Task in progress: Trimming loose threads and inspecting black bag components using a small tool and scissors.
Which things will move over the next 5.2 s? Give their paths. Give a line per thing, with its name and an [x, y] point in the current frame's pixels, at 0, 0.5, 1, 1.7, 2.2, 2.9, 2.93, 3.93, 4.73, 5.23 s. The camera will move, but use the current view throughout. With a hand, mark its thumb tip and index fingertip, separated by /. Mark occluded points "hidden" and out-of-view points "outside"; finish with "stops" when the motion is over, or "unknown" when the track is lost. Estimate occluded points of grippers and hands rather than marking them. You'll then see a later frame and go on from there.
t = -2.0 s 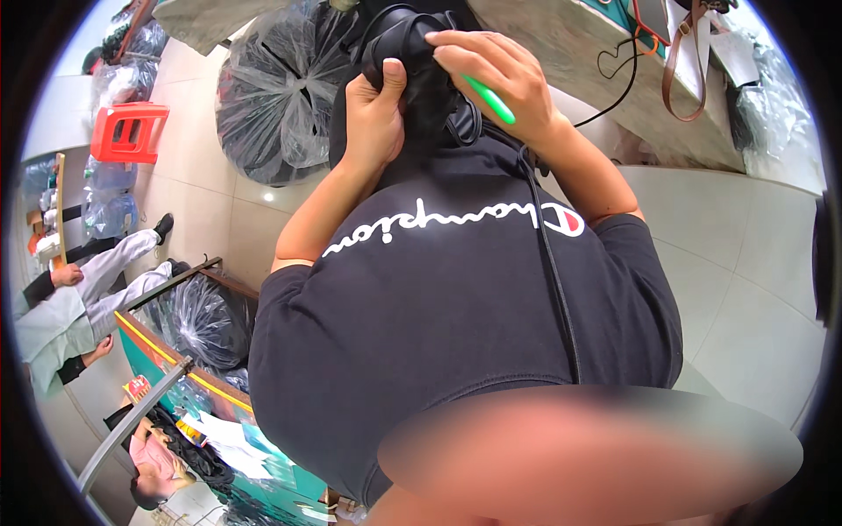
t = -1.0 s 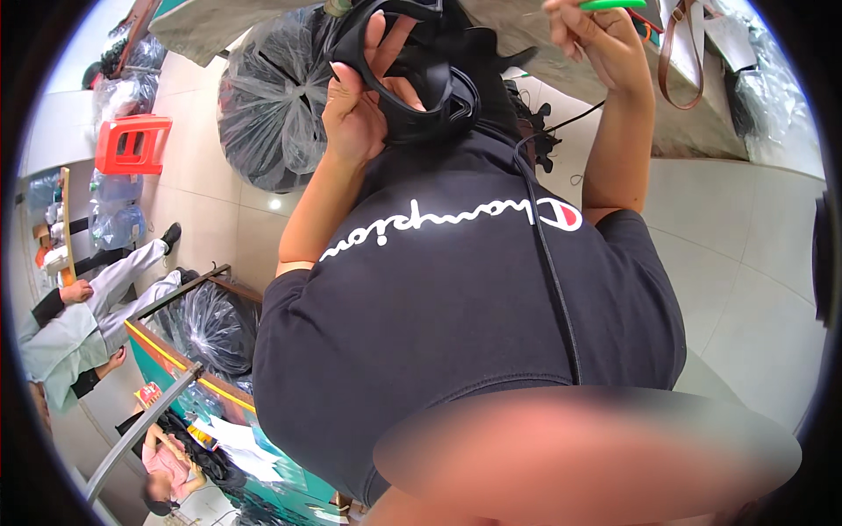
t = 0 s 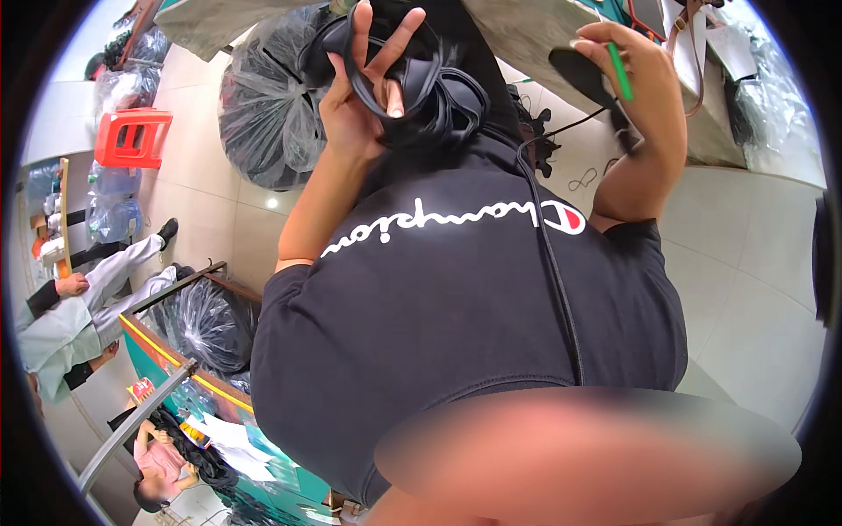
black leather bag: [410, 79] [417, 90] [428, 89] [439, 108] [439, 90] [441, 100] [443, 99] [450, 84] [445, 87] [441, 94]
green-handled seam ripper: [618, 68] [506, 40] [535, 32] [525, 47] [529, 64] [534, 83] [525, 90] [537, 70] [539, 72] [530, 72]
small metal scissors: hidden hidden hidden hidden hidden [487, 66] [487, 76] [502, 60] [505, 58] [495, 58]
left hand: [326, 51]/[359, 3] [321, 59]/[362, 8] [328, 66]/[381, 21] [446, 110]/[434, 36] [425, 73]/[419, 81] [425, 79]/[430, 78] [427, 77]/[432, 77] [426, 63]/[440, 65] [422, 71]/[437, 77] [413, 68]/[431, 83]
right hand: [581, 42]/[592, 38] [436, 41]/[474, 29] [468, 19]/[505, 21] [451, 50]/[498, 42] outside [517, 89]/[503, 59] [517, 89]/[503, 59] [531, 73]/[512, 45] [538, 70]/[523, 37] [526, 74]/[508, 36]

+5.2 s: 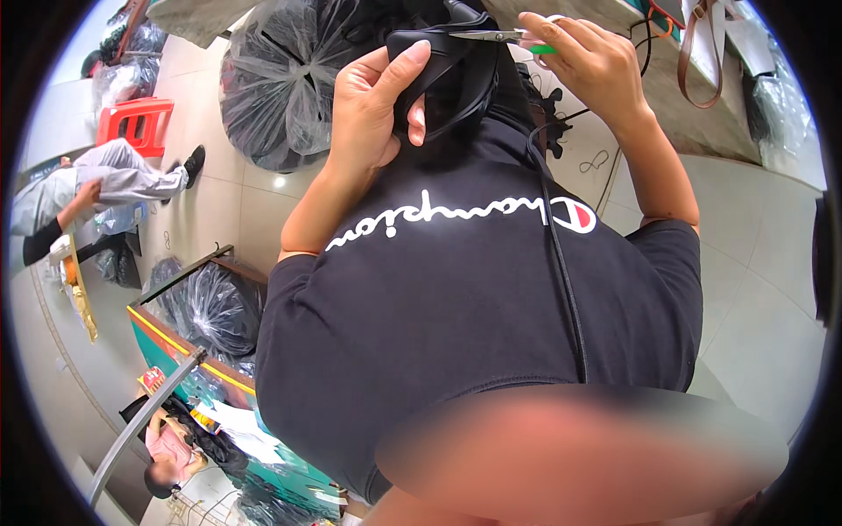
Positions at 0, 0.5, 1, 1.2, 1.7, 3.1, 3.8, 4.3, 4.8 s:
black leather bag: [447, 72] [450, 72] [454, 71] [455, 71] [456, 79] [453, 92] [441, 79] stops
green-handled seam ripper: [541, 50] [537, 50] [535, 52] [535, 52] [532, 57] [538, 62] [546, 65] [540, 71] [523, 72]
small metal scissors: [504, 36] [500, 37] [497, 40] [495, 40] [494, 48] [495, 61] [505, 69] [505, 76] [491, 76]
left hand: [417, 47]/[436, 61] [422, 49]/[440, 60] [433, 55]/[444, 58] [437, 56]/[447, 61] [445, 66]/[453, 69] [464, 92]/[462, 97] [467, 105]/[458, 106] [467, 111]/[458, 102] [469, 107]/[459, 97]
right hand: [536, 52]/[517, 13] [535, 52]/[515, 14] [533, 54]/[510, 19] [533, 56]/[507, 21] [528, 62]/[503, 32] [546, 67]/[515, 43] [561, 73]/[537, 52] [572, 74]/[574, 62] [547, 75]/[534, 55]

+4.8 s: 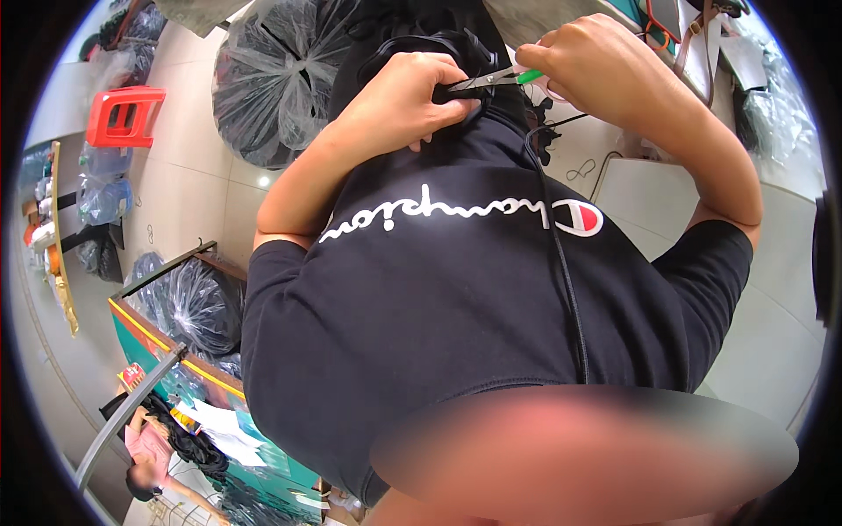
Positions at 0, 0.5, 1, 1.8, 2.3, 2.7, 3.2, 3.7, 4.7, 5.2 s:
black leather bag: [447, 72] [455, 74] [473, 62] [463, 52] [464, 36] [456, 52] [436, 35] [432, 40] [413, 50] [443, 75]
green-handled seam ripper: [529, 76] [606, 30] [586, 26] [540, 20] [556, 17] [553, 20] [549, 26] [532, 36] [667, 14] [536, 5]
small metal scissors: [497, 78] [585, 21] hidden hidden hidden hidden hidden hidden hidden hidden
left hand: [473, 107]/[462, 97] [481, 91]/[471, 92] [445, 37]/[462, 43] [380, 6]/outside [437, 68]/[442, 70] [419, 48]/[436, 23] [393, 39]/[409, 9] [390, 40]/[410, 12] [358, 22]/[378, 7] [413, 33]/[435, 37]
right hand: [552, 81]/[541, 60] [610, 35]/[620, 27] outside outside/[529, 8] outside outside outside/[531, 30] [468, 44]/[461, 34] [639, 17]/[638, 22] [463, 17]/[460, 16]

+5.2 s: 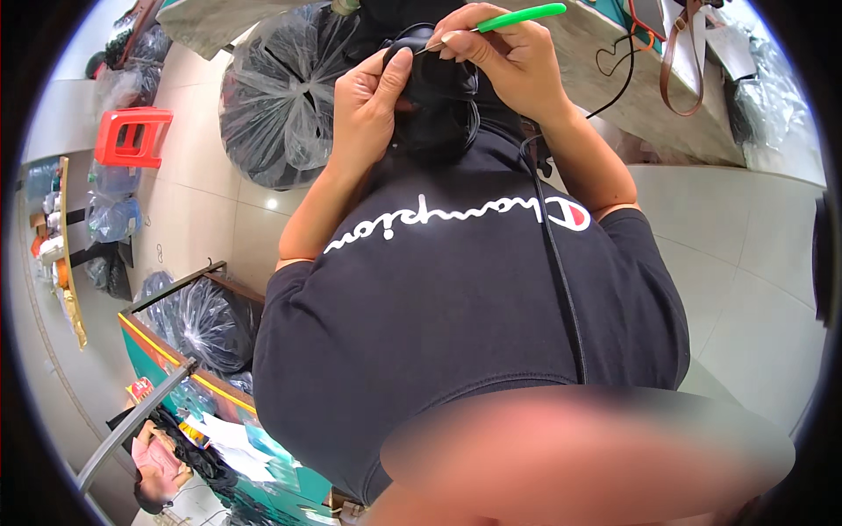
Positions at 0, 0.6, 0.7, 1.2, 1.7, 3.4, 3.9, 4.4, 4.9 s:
black leather bag: [434, 92] [405, 50] [393, 55] [422, 71] [402, 71] [492, 84] [449, 77] [462, 65] [441, 77]
green-handled seam ripper: [513, 18] [662, 17] [694, 41] [520, 42] [480, 101] [696, 24] [623, 22] [549, 31] [536, 65]
left hand: [404, 54]/[425, 56] [332, 42]/[359, 42] [312, 45]/[339, 40] [369, 50]/[379, 35] [377, 55]/[381, 40] [451, 91]/[501, 71] [406, 50]/[449, 20] [385, 49]/[449, 54] [406, 76]/[436, 67]
right hand: [447, 36]/[444, 35] outside [661, 13]/[660, 15] [451, 50]/[449, 44] [434, 76]/[432, 68] [681, 10]/[678, 6] [591, 24]/[588, 23] [497, 9]/[525, 16] [483, 32]/[473, 36]

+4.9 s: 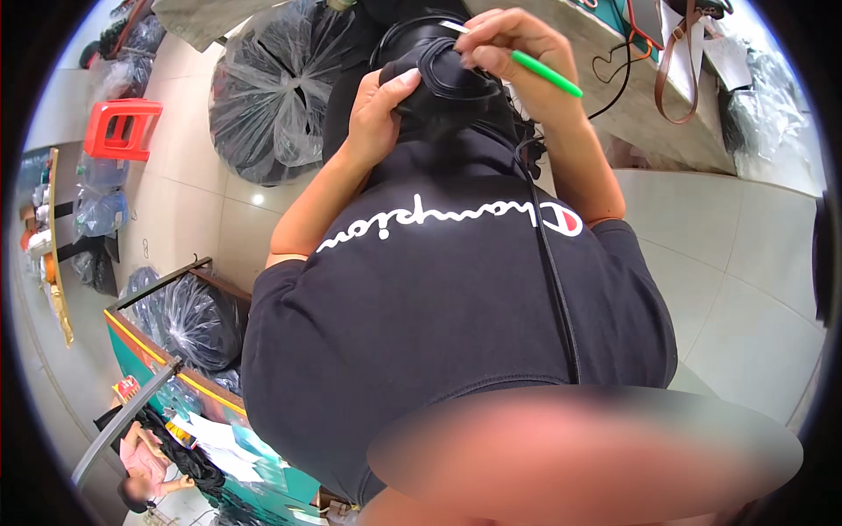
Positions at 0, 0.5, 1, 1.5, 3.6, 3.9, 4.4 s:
black leather bag: [441, 76] [419, 80] [421, 74] [356, 58] [436, 80] [450, 70] [429, 64]
green-handled seam ripper: [539, 70] [524, 61] [512, 106] [691, 54] hidden [543, 56] [535, 77]
left hand: [406, 73]/[436, 66] [387, 77]/[429, 65] [396, 76]/[419, 61] [261, 88]/[293, 48] [404, 123]/[439, 50] [419, 113]/[445, 43] [404, 53]/[428, 43]
right hand: [489, 33]/[478, 36] [464, 67]/[445, 63] [472, 50]/[467, 43] [660, 39]/[649, 32] unknown

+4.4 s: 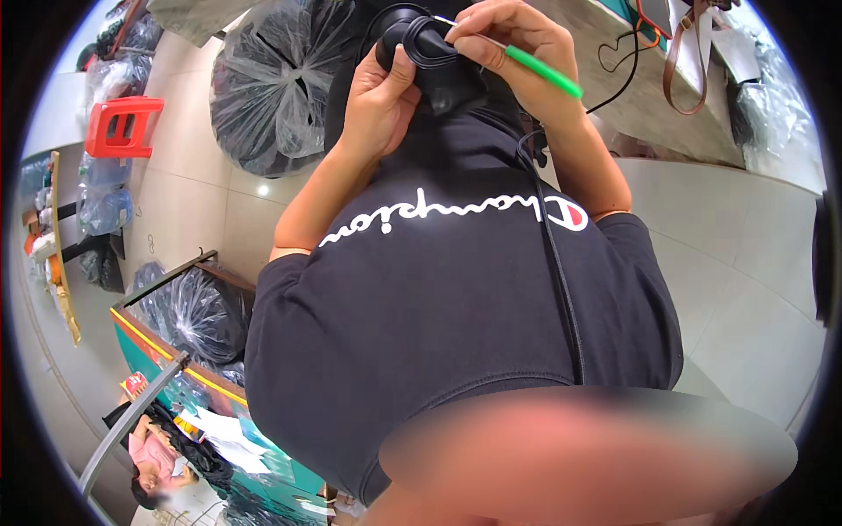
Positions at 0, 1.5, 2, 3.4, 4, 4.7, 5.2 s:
black leather bag: [428, 55] [428, 74] [431, 73] [394, 43] [408, 44] [409, 45] [397, 38]
green-handled seam ripper: [537, 67] [531, 16] [525, 29] [626, 13] [545, 35] [530, 63] [521, 45]
left hand: [401, 44]/[426, 34] [400, 61]/[439, 66] [406, 65]/[436, 62] [332, 45]/[361, 19] [412, 57]/[411, 39] [428, 69]/[412, 41] [415, 59]/[393, 28]
right hand: [468, 29]/[470, 24] [478, 17]/[456, 34] [468, 20]/[453, 35] [609, 17]/[610, 22] [480, 47]/[477, 44] [461, 47]/[467, 45] [459, 37]/[455, 32]

